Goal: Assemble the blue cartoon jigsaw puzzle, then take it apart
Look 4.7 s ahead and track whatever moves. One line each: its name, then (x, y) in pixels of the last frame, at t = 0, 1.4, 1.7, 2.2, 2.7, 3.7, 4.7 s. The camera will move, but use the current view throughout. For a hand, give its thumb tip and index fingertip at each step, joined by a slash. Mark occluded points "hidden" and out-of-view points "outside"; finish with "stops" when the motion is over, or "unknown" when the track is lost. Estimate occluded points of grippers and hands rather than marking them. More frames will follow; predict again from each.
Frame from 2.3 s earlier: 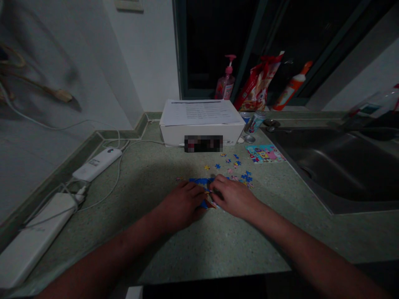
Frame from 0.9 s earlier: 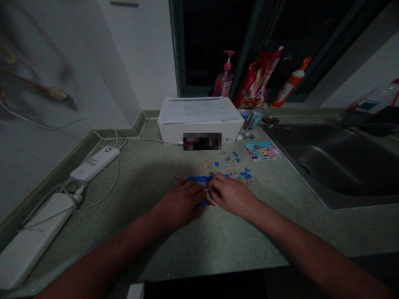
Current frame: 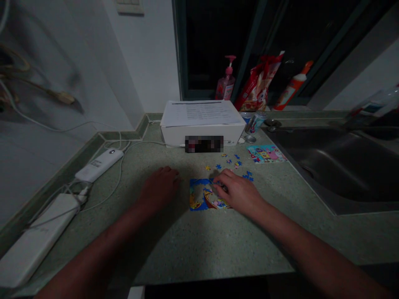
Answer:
small yellow and pink jigsaw piece: (212, 184) (206, 190) (206, 190) (205, 188) (206, 190) (209, 195) (209, 197)
left hand: (180, 178)/(179, 178) (203, 192)/(199, 191) (202, 192)/(199, 192) (204, 192)/(198, 192) (204, 193)/(201, 194) (207, 206)/(211, 205) (207, 207)/(210, 206)
right hand: (216, 185)/(215, 184) (209, 193)/(205, 187) (210, 194)/(205, 188) (210, 190)/(207, 185) (209, 194)/(203, 187) (215, 199)/(212, 196) (212, 201)/(210, 196)

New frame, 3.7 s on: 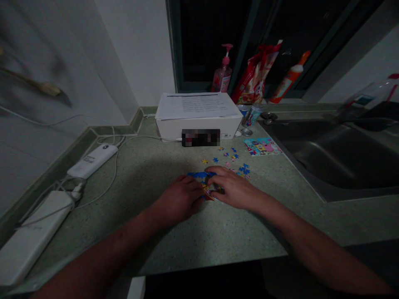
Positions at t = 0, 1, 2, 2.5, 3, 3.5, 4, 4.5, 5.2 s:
pink jigsaw piece: hidden hidden hidden hidden hidden (228, 161) (229, 163) (208, 180) (200, 190)
left hand: (204, 199)/(208, 198) (204, 200)/(207, 198) (204, 202)/(209, 199) (201, 196)/(207, 194) (182, 174)/(187, 171) (185, 188)/(191, 184) (186, 189)/(192, 186) (196, 190)/(199, 187) (198, 192)/(199, 196)
right hand: (212, 192)/(209, 189) (209, 193)/(207, 190) (211, 190)/(210, 191) (219, 171)/(214, 171) (238, 163)/(232, 163) (230, 165)/(227, 164) (230, 165)/(228, 165) (208, 181)/(209, 180) (206, 192)/(200, 191)

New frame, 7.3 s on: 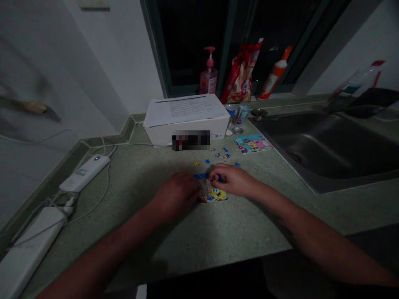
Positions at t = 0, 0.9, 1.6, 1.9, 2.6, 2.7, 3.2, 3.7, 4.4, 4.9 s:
pink jigsaw piece: (209, 181) (209, 183) (209, 184) (209, 185) (202, 193) (202, 193) (199, 189) (200, 188) (201, 187) (205, 187)
left hand: (199, 191)/(199, 194) (209, 218)/(212, 211) (209, 217)/(213, 212) (209, 217)/(212, 212) (202, 193)/(202, 190) (202, 193)/(203, 190) (201, 188)/(197, 190) (199, 188)/(197, 189) (197, 188)/(197, 186) (201, 201)/(205, 199)
right hand: (212, 182)/(210, 182) (214, 183)/(210, 184) (214, 184)/(211, 185) (214, 184)/(211, 185) (205, 194)/(203, 193) (205, 193)/(202, 191) (203, 193)/(201, 188) (204, 190)/(201, 187) (204, 192)/(203, 189) (210, 187)/(209, 186)

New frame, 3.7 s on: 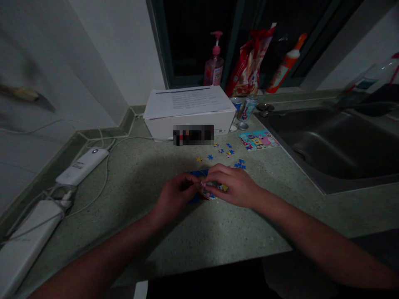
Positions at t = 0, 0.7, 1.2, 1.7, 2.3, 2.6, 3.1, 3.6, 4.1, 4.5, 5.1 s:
left hand: (203, 185)/(199, 186) (199, 185)/(200, 183) (203, 199)/(207, 196) (205, 200)/(207, 197) (204, 200)/(208, 197) (205, 201)/(208, 197) (203, 198)/(208, 195) (198, 184)/(199, 188) (203, 183)/(196, 185) (200, 183)/(195, 184) (201, 194)/(204, 194)
right hand: (208, 187)/(204, 184) (207, 189)/(205, 186) (213, 184)/(212, 183) (212, 184)/(210, 181) (210, 184)/(206, 182) (211, 184)/(207, 181) (210, 178)/(208, 178) (204, 184)/(206, 182) (204, 190)/(205, 187) (205, 188)/(201, 182) (212, 181)/(210, 180)

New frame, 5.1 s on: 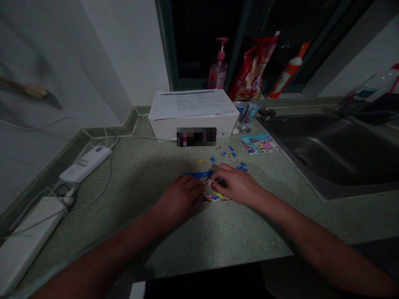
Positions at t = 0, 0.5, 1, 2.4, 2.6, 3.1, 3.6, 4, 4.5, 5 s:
pink jigsaw piece: (209, 182) (209, 185) (209, 185) (210, 187) (209, 189) (203, 191) (233, 160) (232, 170) (232, 170) hidden
yellow, white and blue jigsaw piece: (223, 154) (223, 154) (223, 154) (223, 154) (223, 154) (223, 154) (223, 154) (223, 154) (232, 158) (206, 183)
left hand: (203, 196)/(206, 195) (204, 199)/(207, 198) (204, 200)/(206, 198) (200, 192)/(202, 192) (201, 193)/(202, 193) (203, 191)/(205, 189) (199, 188)/(200, 184) stops
right hand: (214, 183)/(212, 182) (214, 185)/(213, 185) (214, 185)/(212, 184) (214, 188)/(213, 186) (214, 190)/(213, 189) (208, 196)/(204, 192) (235, 161)/(234, 160) (232, 157)/(230, 153) (236, 158)/(234, 159) (208, 182)/(210, 181)

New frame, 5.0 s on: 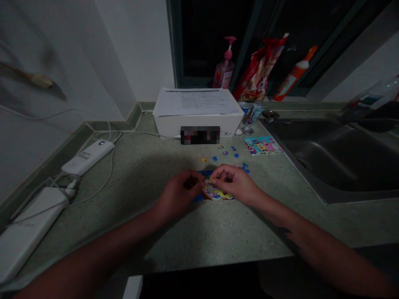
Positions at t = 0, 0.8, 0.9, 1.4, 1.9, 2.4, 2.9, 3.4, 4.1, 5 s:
yellow, white and blue jigsaw piece: (208, 181) (212, 183) (214, 183) (210, 186) (210, 185) (229, 160) (235, 161) hidden hidden hidden
small dark blue jigsaw piece: hidden hidden hidden hidden hidden hidden hidden (247, 173) (247, 175) (209, 181)
left hand: (203, 184)/(204, 182) (200, 184)/(202, 182) (198, 184)/(201, 182) (206, 188)/(207, 190) (208, 186)/(207, 191) (204, 184)/(203, 185) (204, 185)/(203, 184) (205, 184)/(203, 185) (205, 184)/(203, 185) (203, 194)/(204, 194)
right hand: (210, 181)/(212, 180) (216, 184)/(212, 184) (219, 183)/(215, 183) (216, 187)/(212, 185) (214, 188)/(210, 184) (234, 163)/(231, 161) (240, 163)/(236, 164) (250, 178)/(247, 175) (249, 178)/(250, 177) (211, 183)/(209, 185)

